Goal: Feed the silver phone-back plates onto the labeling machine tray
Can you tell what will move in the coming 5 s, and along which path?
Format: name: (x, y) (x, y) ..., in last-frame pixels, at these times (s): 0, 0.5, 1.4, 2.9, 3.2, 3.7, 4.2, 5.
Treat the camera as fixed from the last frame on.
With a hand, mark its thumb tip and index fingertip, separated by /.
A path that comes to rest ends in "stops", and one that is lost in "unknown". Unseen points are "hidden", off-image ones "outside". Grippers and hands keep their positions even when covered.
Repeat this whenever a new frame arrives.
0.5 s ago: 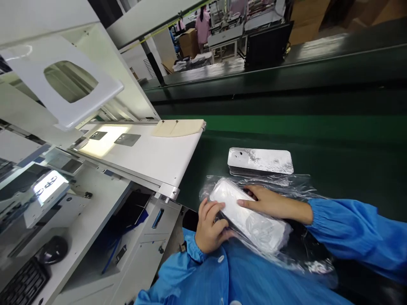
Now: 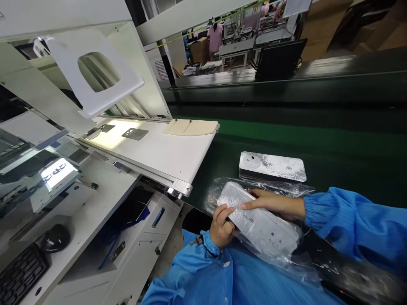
clear plastic bag: (264, 229) (265, 235) (276, 238) (287, 240) (277, 238) (263, 237) (233, 220) (213, 214)
large stack of sleeved phone-back plates: (259, 220) (264, 225) (286, 236) (372, 189) (375, 195) (376, 190) stops
silver phone-back plate: (272, 166) (272, 166) (272, 166) (272, 166) (272, 166) (272, 165) (195, 134) (156, 137)
left hand: (238, 227)/(231, 231) (214, 219)/(223, 219) (228, 202)/(229, 209) (217, 216)/(219, 218) (211, 217)/(211, 222) (211, 249)/(205, 243) (209, 247)/(207, 240) (205, 243)/(207, 236)
right hand: (238, 205)/(239, 199) (243, 212)/(237, 205) (306, 243)/(296, 235) (380, 160)/(367, 176) (358, 162)/(362, 150) (292, 183)/(277, 177) (214, 147)/(211, 144) (156, 155)/(161, 146)

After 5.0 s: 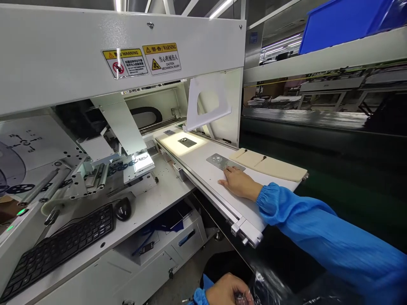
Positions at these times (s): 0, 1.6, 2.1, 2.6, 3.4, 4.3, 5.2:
silver phone-back plate: (226, 164) (194, 149) stops

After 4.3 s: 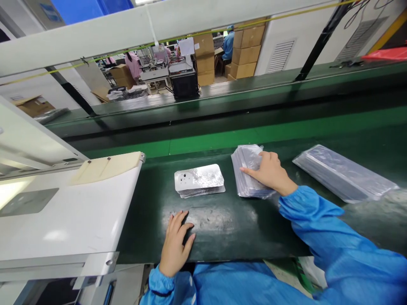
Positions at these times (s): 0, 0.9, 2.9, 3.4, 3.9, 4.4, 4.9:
large stack of sleeved phone-back plates: (252, 171) (245, 174) stops
small bunch of sleeved phone-back plates: hidden (277, 166) (197, 218) (177, 241) (168, 223) (171, 221) (174, 219)
silver phone-back plate: (198, 177) (198, 177) (198, 177) (163, 184) (118, 192) (57, 204) (56, 197)
left hand: (190, 232)/(193, 226) (191, 235)/(194, 228) (191, 224)/(206, 209) (169, 242)/(190, 223) (164, 221)/(178, 215) unknown
right hand: (243, 169)/(260, 156) (277, 165)/(275, 163) unknown

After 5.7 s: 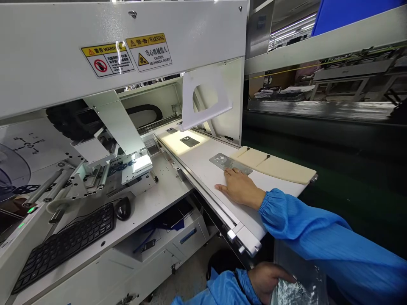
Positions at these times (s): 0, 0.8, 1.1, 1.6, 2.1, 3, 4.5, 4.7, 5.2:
small bunch of sleeved phone-back plates: (299, 278) outside outside outside outside outside (335, 301) outside outside
silver phone-back plate: (231, 164) (204, 153) stops
left hand: (289, 280)/(299, 284) outside/(323, 295) outside/(329, 304) outside/(323, 296) (315, 297)/(317, 290) outside outside/(355, 292) outside outside
right hand: (216, 184)/(225, 172) outside/(340, 300) outside outside outside unknown

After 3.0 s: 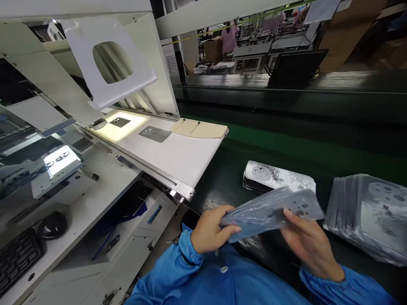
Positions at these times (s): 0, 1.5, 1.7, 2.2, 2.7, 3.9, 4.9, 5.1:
small bunch of sleeved phone-back plates: (272, 213) (235, 199) (235, 202) (242, 207) (248, 208) (243, 206) (233, 200) (236, 200)
silver phone-back plate: (280, 179) (280, 179) (280, 179) (283, 181) (226, 153) (176, 139) (140, 145) (140, 145)
left hand: (244, 229)/(239, 215) (241, 211)/(244, 189) (239, 221)/(248, 206) (236, 223)/(245, 210) (239, 225)/(245, 206) (233, 232)/(245, 213) (228, 213)/(231, 201) (231, 216)/(234, 196)

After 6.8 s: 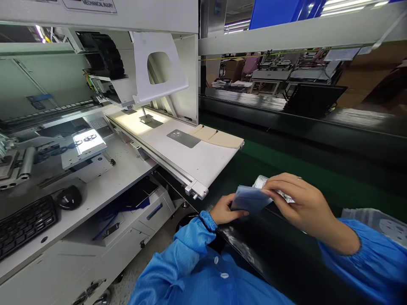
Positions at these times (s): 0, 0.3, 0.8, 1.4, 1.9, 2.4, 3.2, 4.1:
small bunch of sleeved phone-back plates: (251, 200) (254, 196) (250, 202) (255, 197) (252, 193) (256, 197) (257, 186) (249, 191)
left hand: (250, 213)/(248, 200) (249, 211)/(247, 207) (250, 212)/(248, 208) (253, 214)/(250, 194) (253, 213)/(250, 194) (251, 209)/(249, 203) (249, 204)/(249, 195) (251, 209)/(247, 193)
right hand: (264, 188)/(262, 194) (257, 190)/(253, 186) (253, 198)/(257, 205) (271, 187)/(264, 190) (274, 180)/(267, 185) (252, 192)/(254, 197) (270, 169)/(266, 169) (274, 166)/(276, 170)

